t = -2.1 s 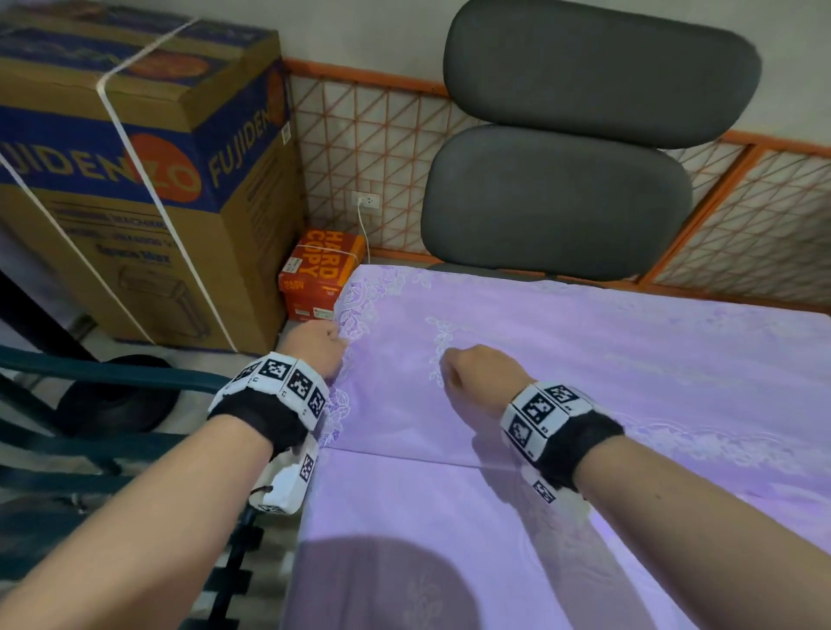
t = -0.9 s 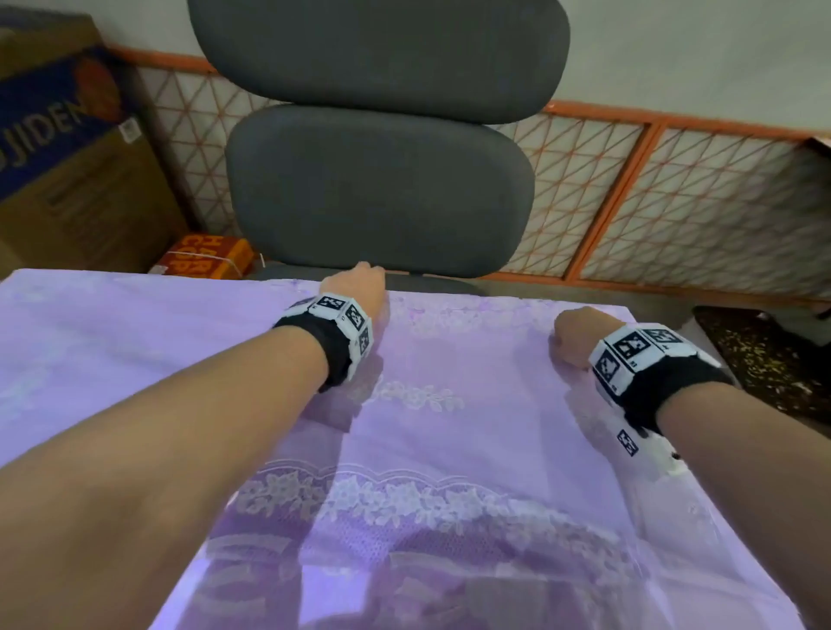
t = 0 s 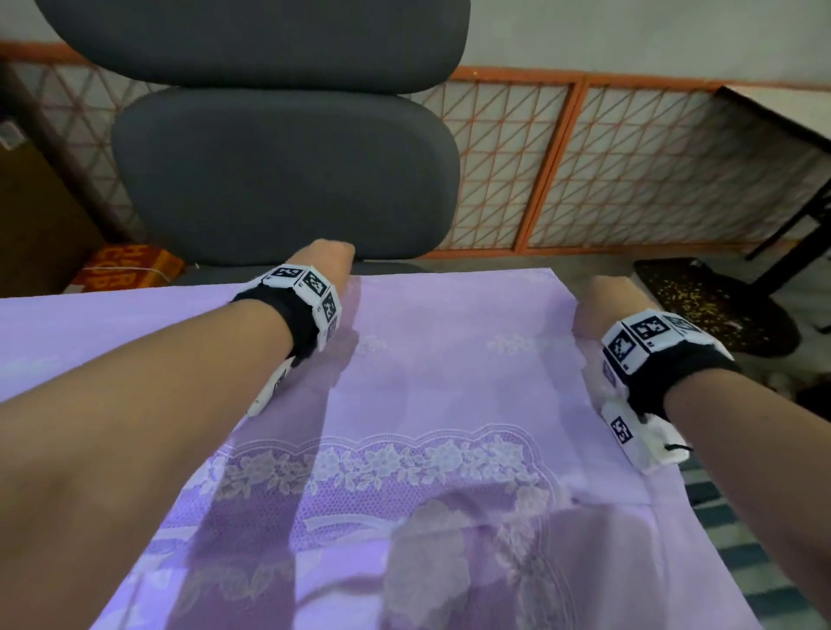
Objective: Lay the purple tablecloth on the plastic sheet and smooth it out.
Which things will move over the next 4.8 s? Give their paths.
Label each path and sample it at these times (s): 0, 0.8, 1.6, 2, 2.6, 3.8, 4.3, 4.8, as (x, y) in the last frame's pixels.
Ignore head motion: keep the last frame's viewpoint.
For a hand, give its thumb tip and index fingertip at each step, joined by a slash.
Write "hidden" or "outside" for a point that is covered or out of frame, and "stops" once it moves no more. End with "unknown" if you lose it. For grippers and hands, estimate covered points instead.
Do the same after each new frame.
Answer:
purple floral tablecloth: (273, 565) (237, 588) (36, 615) (41, 611) outside hidden hidden outside
left hand: (334, 265)/(341, 268) outside outside outside outside unknown
right hand: (592, 327)/(591, 327) (127, 336)/(146, 333) outside outside unknown

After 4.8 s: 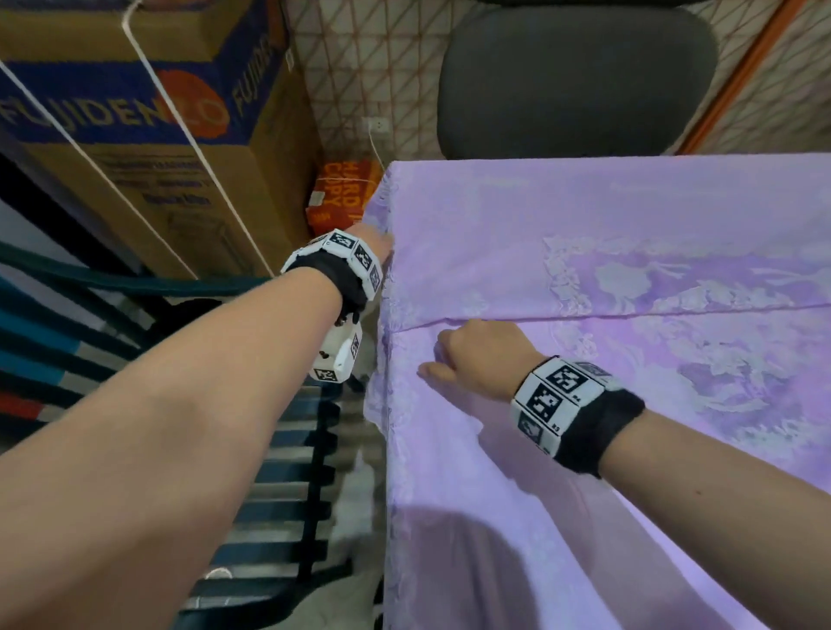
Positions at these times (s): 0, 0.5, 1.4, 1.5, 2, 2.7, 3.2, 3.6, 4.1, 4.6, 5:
purple floral tablecloth: (701, 344) (671, 314) (679, 294) (680, 297) (739, 343) (796, 416) (830, 442) outside outside outside outside
left hand: (386, 237)/(376, 253) (379, 185)/(370, 193) (397, 163)/(378, 172) (403, 179)/(378, 191) (394, 403)/(384, 430) (400, 534)/(381, 523) outside/(609, 629) outside outside outside outside
right hand: (424, 361)/(450, 359) (428, 334)/(442, 339) (475, 288)/(481, 280) (476, 292)/(482, 287) (614, 493)/(631, 489) outside/(687, 585) outside outside outside outside outside

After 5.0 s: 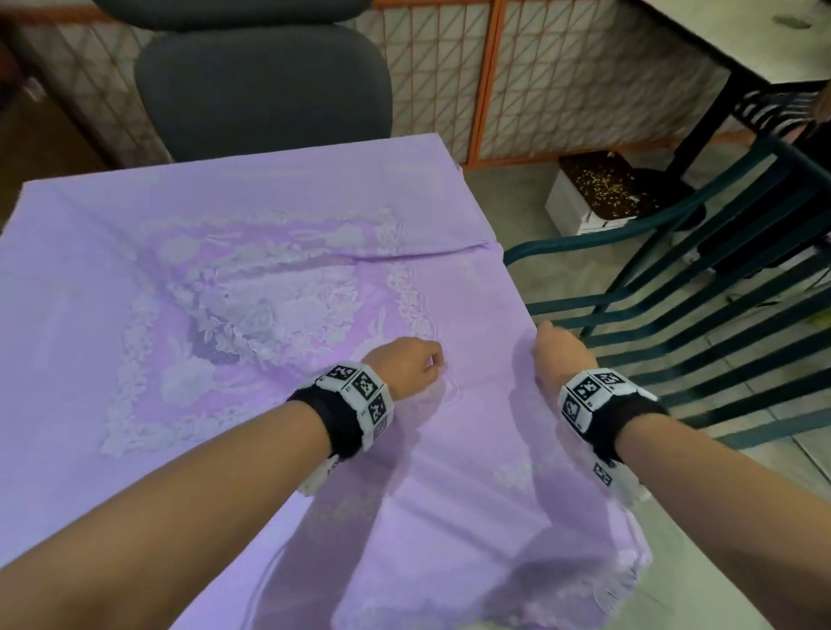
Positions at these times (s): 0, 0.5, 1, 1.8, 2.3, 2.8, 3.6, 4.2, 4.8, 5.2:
purple floral tablecloth: (266, 309) (293, 341) (359, 323) (342, 305) (331, 283) (332, 279) (326, 289) (316, 288) (256, 314) (264, 331)
left hand: (432, 363)/(438, 363) (435, 208)/(438, 219) (454, 192)/(454, 192) (447, 175)/(438, 161) (447, 180)/(437, 162) (450, 183)/(438, 162) (450, 184)/(441, 160) (425, 168)/(419, 151) (375, 218)/(367, 207) (355, 218)/(351, 209)
right hand: (550, 353)/(547, 339) (533, 312)/(530, 319) (516, 244)/(526, 257) (475, 187)/(476, 187) (465, 175)/(468, 170) (481, 223)/(484, 215) (452, 151)/(445, 153) (419, 141)/(414, 135) (411, 211)/(412, 191) (415, 215)/(405, 205)

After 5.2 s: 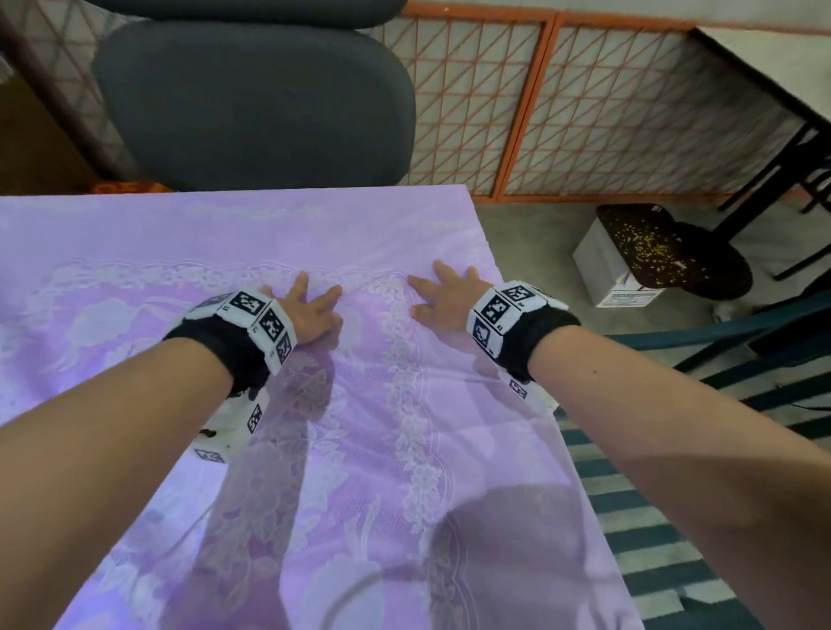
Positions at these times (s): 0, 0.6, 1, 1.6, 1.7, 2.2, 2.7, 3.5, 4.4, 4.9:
purple floral tablecloth: (162, 500) (176, 463) (154, 509) outside outside (112, 622) (95, 618) outside (52, 497) (26, 491)
left hand: (338, 313)/(335, 290) (403, 558)/(417, 483) outside outside outside outside outside outside outside outside
right hand: (426, 314)/(413, 292) (483, 524)/(504, 461) outside outside outside outside outside outside outside outside

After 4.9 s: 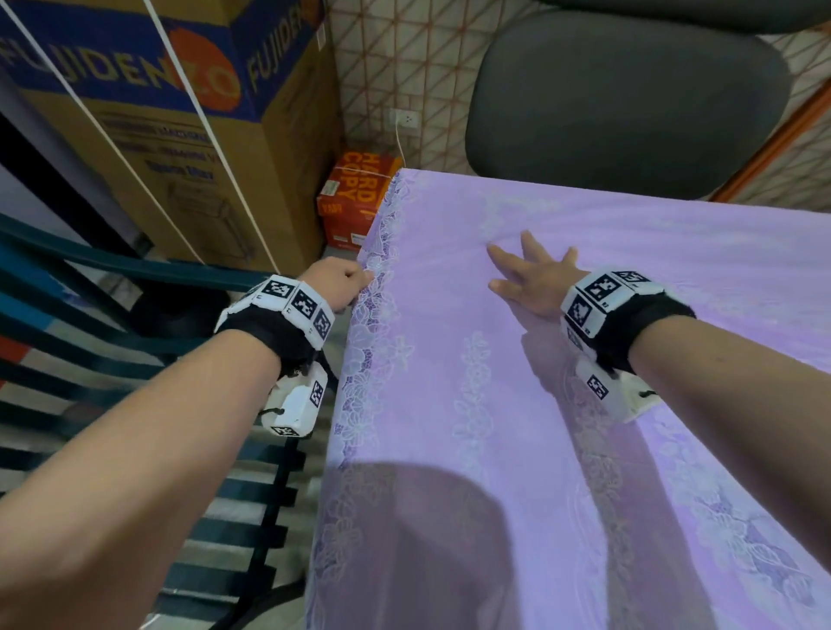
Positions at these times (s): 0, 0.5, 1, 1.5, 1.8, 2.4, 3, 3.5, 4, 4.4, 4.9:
purple floral tablecloth: (766, 500) (757, 484) (778, 496) (735, 461) (687, 455) (744, 458) (722, 477) (744, 483) (755, 466) (712, 412) (746, 428)
left hand: (369, 275)/(353, 297) (405, 217)/(386, 236) (387, 212)/(376, 209) (698, 293)/(692, 278) (827, 313)/(809, 305) (823, 295)/outside (730, 262)/(701, 255) (687, 262)/(664, 251) (412, 249)/(390, 253) (390, 213)/(378, 226) (405, 178)/(389, 187)
right hand: (507, 295)/(490, 267) (632, 251)/(643, 243) (626, 238)/(637, 240) outside outside outside outside outside (585, 262)/(575, 239) (550, 242)/(548, 222) (567, 220)/(569, 200)

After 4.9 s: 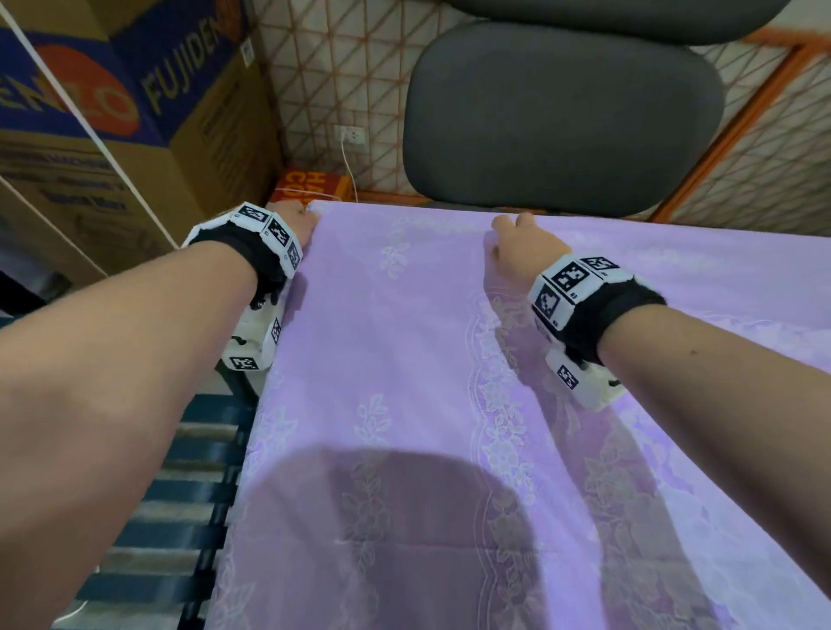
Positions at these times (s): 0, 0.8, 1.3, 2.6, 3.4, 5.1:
purple floral tablecloth: (708, 494) (746, 546) (808, 619) outside outside outside
right hand: (498, 254)/(500, 229) (578, 309)/(571, 284) (602, 462)/(576, 407) outside outside outside

